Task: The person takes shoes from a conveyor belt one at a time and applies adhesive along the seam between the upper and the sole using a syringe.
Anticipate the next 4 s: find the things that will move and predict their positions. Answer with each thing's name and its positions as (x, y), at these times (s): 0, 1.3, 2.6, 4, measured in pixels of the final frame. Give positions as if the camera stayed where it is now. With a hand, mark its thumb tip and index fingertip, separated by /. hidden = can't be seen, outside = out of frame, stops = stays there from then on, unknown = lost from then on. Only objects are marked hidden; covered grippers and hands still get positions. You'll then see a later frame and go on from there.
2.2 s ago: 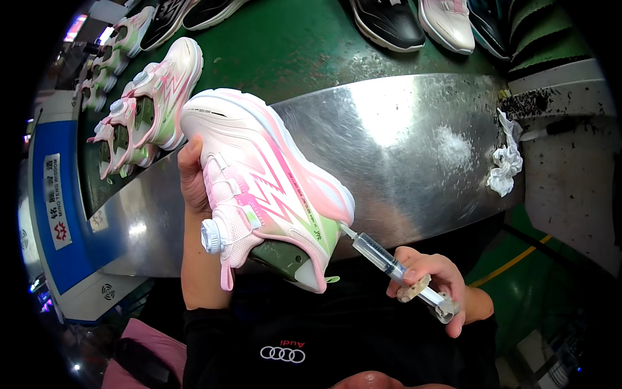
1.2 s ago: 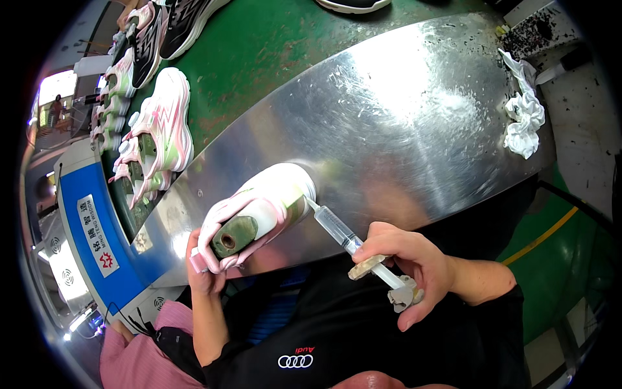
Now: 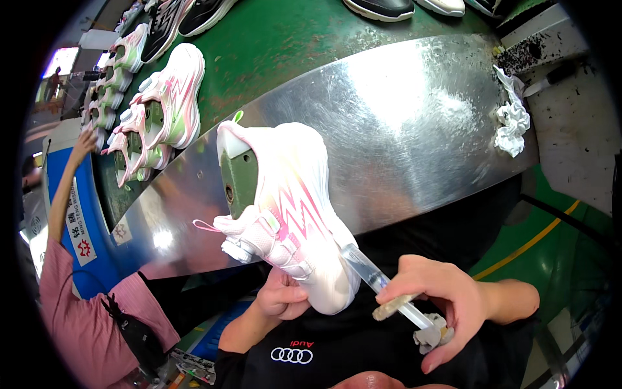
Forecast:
clear adhesive syringe: (381, 284) (443, 290) (449, 153) (435, 151)
pink and white sneaker: (287, 214) (327, 179) (281, 211) outside
black and pink sneaker: (206, 14) (206, 14) (206, 14) outside
left hand: (303, 293)/(311, 238) (383, 217)/(394, 172) (277, 293)/(294, 234) outside
right hand: (417, 368)/(381, 298) (423, 357)/(432, 317) (416, 223)/(442, 164) (407, 218)/(434, 161)

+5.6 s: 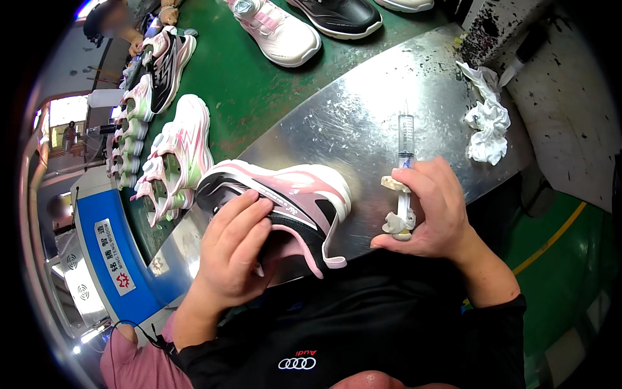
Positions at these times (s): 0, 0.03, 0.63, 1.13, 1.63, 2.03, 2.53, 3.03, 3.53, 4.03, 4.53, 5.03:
clear adhesive syringe: (405, 167) (406, 166) (403, 166) (404, 166) (411, 172) (442, 182) (440, 203) (446, 202) (442, 193) (389, 260) (366, 257) (367, 260)
black and pink sneaker: (280, 206) (280, 205) (282, 200) (285, 199) (275, 211) (261, 221) (261, 225) stops
left hand: (271, 246)/(276, 218) (268, 243)/(281, 216) (276, 242)/(299, 217) (277, 235)/(302, 210) (270, 258)/(294, 240) (275, 260)/(283, 247) (279, 267)/(286, 257) (277, 269)/(287, 261) (280, 270)/(287, 258) (276, 267)/(283, 254) (276, 270)/(282, 257) (274, 272)/(282, 260)
right hand: (376, 234)/(397, 173) (376, 235)/(398, 174) (375, 240)/(396, 174) (378, 239)/(398, 175) (385, 253)/(403, 181) (422, 263)/(440, 179) (428, 288)/(441, 205) (434, 287)/(449, 200) (431, 282)/(446, 193) (498, 329)/(397, 256) (480, 314)/(370, 252) (471, 327)/(373, 257)

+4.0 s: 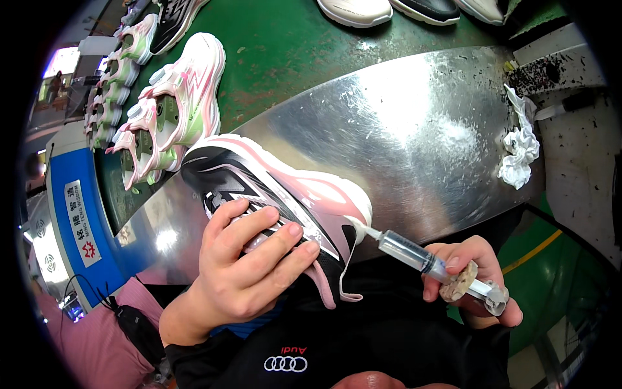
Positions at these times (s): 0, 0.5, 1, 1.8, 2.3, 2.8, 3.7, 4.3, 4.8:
clear adhesive syringe: (432, 265) (413, 261) (412, 264) (413, 272) (414, 279) (467, 171) (468, 169) (460, 161) (458, 189)
black and pink sneaker: (282, 206) (280, 211) (279, 214) (278, 214) (276, 213) (281, 192) outside stops
pink and white sneaker: (194, 89) (194, 89) (194, 89) (194, 89) (194, 89) (194, 89) (194, 89) (200, 91) (251, 215)
left hand: (291, 262)/(309, 248) (291, 265)/(308, 252) (288, 267)/(306, 255) (290, 269)/(304, 256) (289, 270)/(303, 254) (269, 250)/(284, 221) (193, 157)/(157, 134) (197, 120)/(178, 100) (228, 244)/(198, 193)
right hand: (520, 332)/(447, 263) (514, 319)/(421, 257) (503, 331)/(424, 263) (484, 347)/(421, 277) (479, 351)/(431, 290) (429, 250)/(463, 173) (428, 235)/(463, 167) (416, 226)/(455, 165) (426, 263)/(456, 185)

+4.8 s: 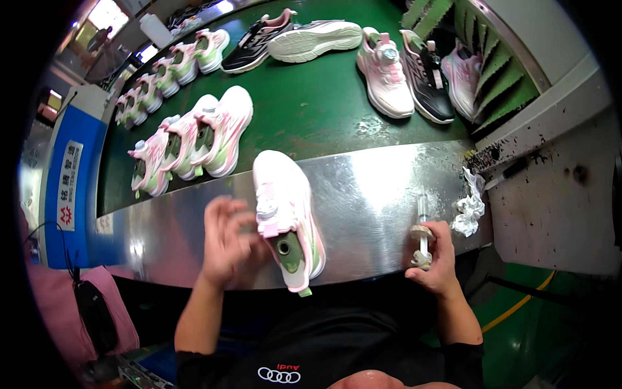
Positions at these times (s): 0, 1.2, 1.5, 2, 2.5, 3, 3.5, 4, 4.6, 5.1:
clear adhesive syringe: (423, 226) (341, 261) (329, 258) (335, 256) (346, 254) (349, 266) (357, 293) (363, 301) (362, 304) (353, 293)
pink and white sneaker: (288, 219) (291, 257) (282, 260) (283, 253) (261, 231) (267, 226) (272, 228) (275, 227) (277, 230) (255, 247)
left hand: (253, 242)/(236, 197) (282, 242)/(271, 195) (278, 258)/(271, 205) (277, 247)/(271, 202) (239, 213)/(267, 178) (232, 195)/(263, 171) (227, 182)/(258, 167) (228, 175)/(260, 165) (229, 175)/(258, 165) (200, 213)/(213, 207)
right hand: (400, 275)/(422, 226) (469, 329)/(355, 258) (467, 330)/(335, 259) (452, 344)/(340, 257) (426, 333)/(353, 253) (414, 337)/(355, 265) (415, 358)/(359, 297) (415, 360)/(365, 306) (406, 364)/(366, 309) (384, 354)/(355, 298)

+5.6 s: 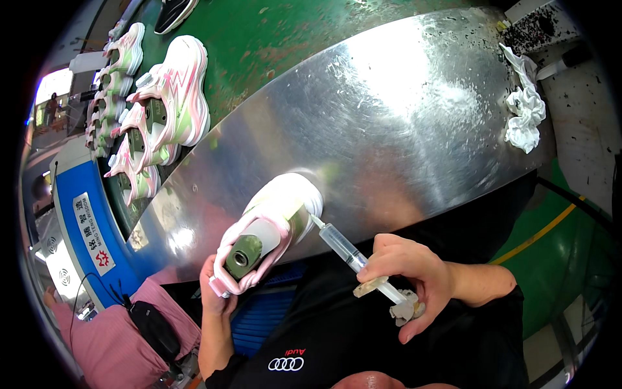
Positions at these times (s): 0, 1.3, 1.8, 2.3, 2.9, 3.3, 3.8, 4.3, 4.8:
clear adhesive syringe: (360, 264) (422, 351) (444, 341) (426, 312) (421, 300) (421, 298) (463, 252) (392, 217) (420, 159)
pink and white sneaker: (267, 229) (291, 219) (304, 213) (304, 198) (296, 195) (298, 191) (257, 232) (238, 225) (223, 70)
left hand: (226, 266)/(223, 249) (341, 289)/(370, 237) (372, 250)/(387, 189) (369, 236)/(396, 189) (362, 237)/(398, 201) (365, 235)/(399, 200) (261, 298)/(289, 253) (228, 294)/(175, 240) (223, 72)/(182, 53)
right hand: (397, 341)/(360, 277) outside/(416, 370) outside/(433, 370) (400, 361)/(405, 338) (400, 339)/(401, 325) (401, 337)/(402, 322) (413, 322)/(449, 281) (370, 298)/(381, 235) (390, 233)/(414, 168)

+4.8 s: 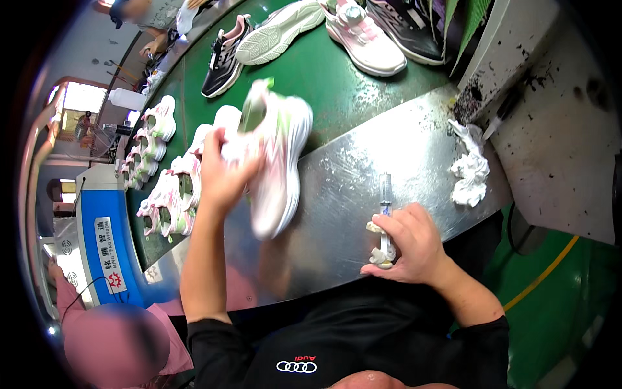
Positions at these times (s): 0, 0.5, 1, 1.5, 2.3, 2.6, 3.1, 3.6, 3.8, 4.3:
clear adhesive syringe: (386, 214) (383, 213) (380, 218) (378, 218) (381, 217) (385, 215) (418, 227) (379, 259) (315, 285) (247, 297)
pink and white sneaker: (272, 156) (328, 56) stops
pink and white sneaker: (222, 126) (222, 126) (222, 126) (222, 126) (213, 161) (216, 212) (254, 243) (167, 293) (152, 298) (138, 299)
left hand: (267, 153)/(238, 131) (268, 68)/(252, 61) (265, 63)/(243, 47) (260, 73)/(264, 41) (237, 172)/(208, 155) (231, 236)/(206, 205) (230, 201)/(238, 197) (225, 244)/(225, 200) (234, 265)/(227, 217) (244, 290)/(225, 240)
right hand: (370, 264)/(379, 218) (367, 268)/(375, 221) (364, 272)/(373, 225) (362, 268)/(369, 223) (360, 265)/(371, 219) (367, 262)/(379, 219) (402, 274)/(422, 202) (423, 351)/(394, 239) outside/(312, 289) outside/(237, 301)

